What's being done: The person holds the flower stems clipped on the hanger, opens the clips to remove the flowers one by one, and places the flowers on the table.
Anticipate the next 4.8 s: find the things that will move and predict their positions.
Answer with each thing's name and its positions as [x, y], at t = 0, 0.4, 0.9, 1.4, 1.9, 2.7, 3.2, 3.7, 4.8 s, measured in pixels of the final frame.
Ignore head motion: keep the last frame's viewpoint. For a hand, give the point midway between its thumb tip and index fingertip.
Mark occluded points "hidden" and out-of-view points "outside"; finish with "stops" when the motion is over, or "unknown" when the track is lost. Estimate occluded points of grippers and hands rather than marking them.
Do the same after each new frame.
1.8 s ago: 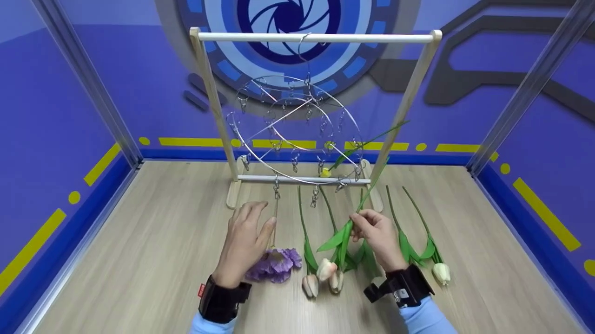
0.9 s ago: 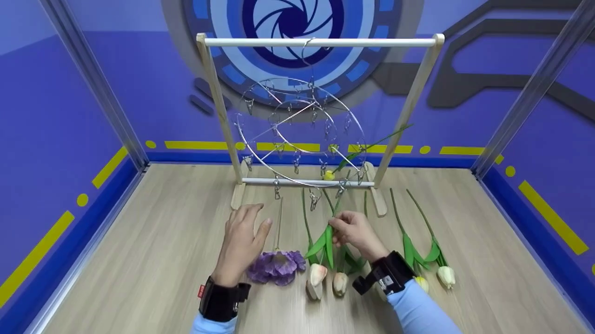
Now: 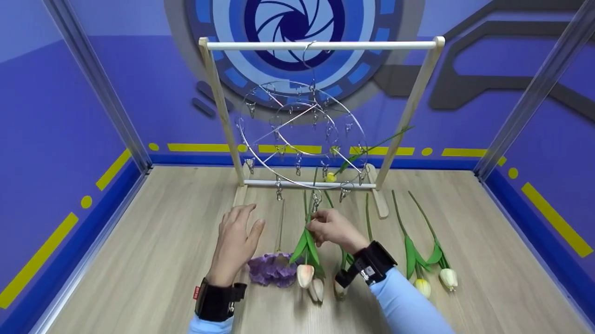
pink and white tulip: [307, 232] [298, 228] [279, 224] [259, 229] [249, 237] [246, 245] [244, 246] [250, 240] [250, 240]
left hand: [262, 215] [255, 214] [245, 212] [238, 214] [235, 216] [237, 217] [238, 217] [240, 217] [249, 216]
right hand: [310, 228] [299, 225] [283, 222] [264, 227] [253, 239] [251, 249] [252, 251] [254, 244] [314, 228]

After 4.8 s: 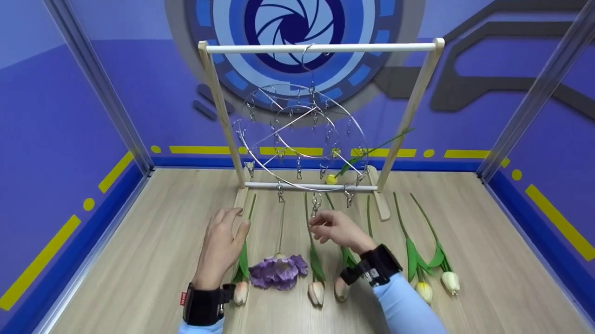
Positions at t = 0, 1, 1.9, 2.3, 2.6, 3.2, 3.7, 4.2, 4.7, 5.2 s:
left hand: [249, 218] [293, 220] [320, 209] [331, 210] [332, 210] [309, 202] [310, 206] [322, 213] [334, 217] [334, 217]
right hand: [314, 230] [361, 216] [365, 207] [372, 187] [371, 176] [363, 180] [363, 185] [358, 191] [338, 202] [332, 207]

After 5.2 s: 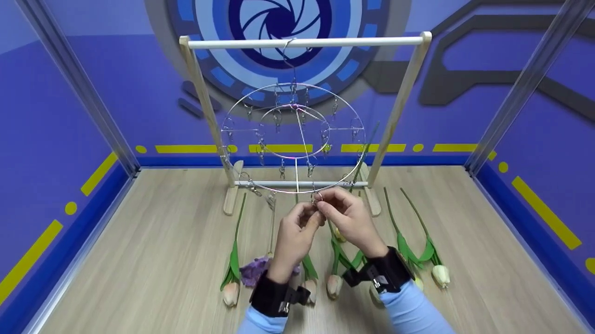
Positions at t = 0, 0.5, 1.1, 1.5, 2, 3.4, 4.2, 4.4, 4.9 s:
small yellow tulip: [354, 184] [354, 184] [354, 184] [352, 187] [360, 197] [345, 200] [329, 197] stops
left hand: [325, 214] [321, 214] [320, 216] [329, 222] [343, 224] [337, 223] [330, 221] stops
right hand: [322, 204] [355, 194] [351, 195] [352, 197] [354, 209] [348, 206] [346, 189] stops

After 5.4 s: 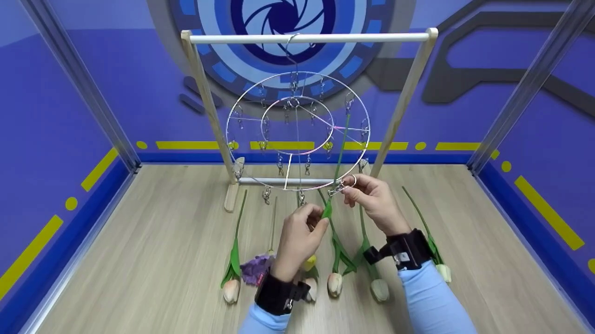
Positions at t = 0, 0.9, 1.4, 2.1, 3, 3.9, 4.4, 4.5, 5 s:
small yellow tulip: [332, 197] [331, 197] [331, 197] [330, 198] [329, 199] [322, 206] [312, 207] [310, 207] [295, 211]
left hand: [330, 221] [329, 222] [329, 222] [328, 222] [326, 226] [316, 232] [307, 233] [305, 234] [290, 236]

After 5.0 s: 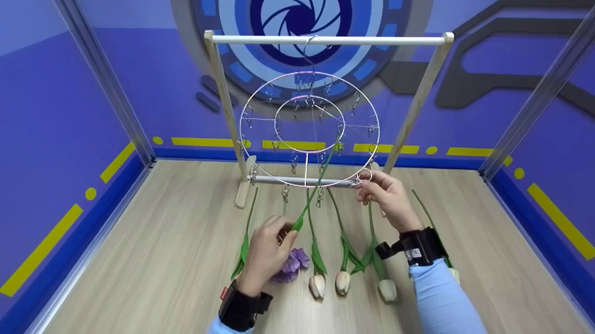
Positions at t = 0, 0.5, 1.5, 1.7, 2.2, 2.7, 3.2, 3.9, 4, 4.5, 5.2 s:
small yellow tulip: [306, 209] [296, 206] [267, 198] [263, 196] [249, 194] [234, 193] [223, 195] [218, 203] [219, 205] [221, 214] [223, 226]
left hand: [301, 233] [292, 229] [268, 221] [263, 219] [251, 217] [236, 216] [226, 218] [221, 222] [221, 223] [220, 229] [219, 238]
right hand: [362, 184] [361, 186] [349, 210] [346, 212] [334, 220] [322, 227] [314, 230] [300, 234] [299, 235] [299, 235] [296, 238]

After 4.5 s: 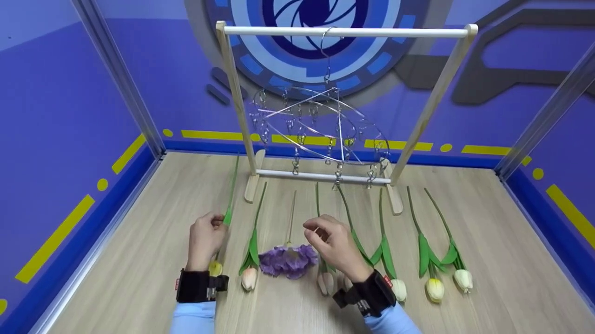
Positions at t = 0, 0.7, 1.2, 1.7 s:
small yellow tulip: [230, 208] [231, 220] [232, 222] [234, 224]

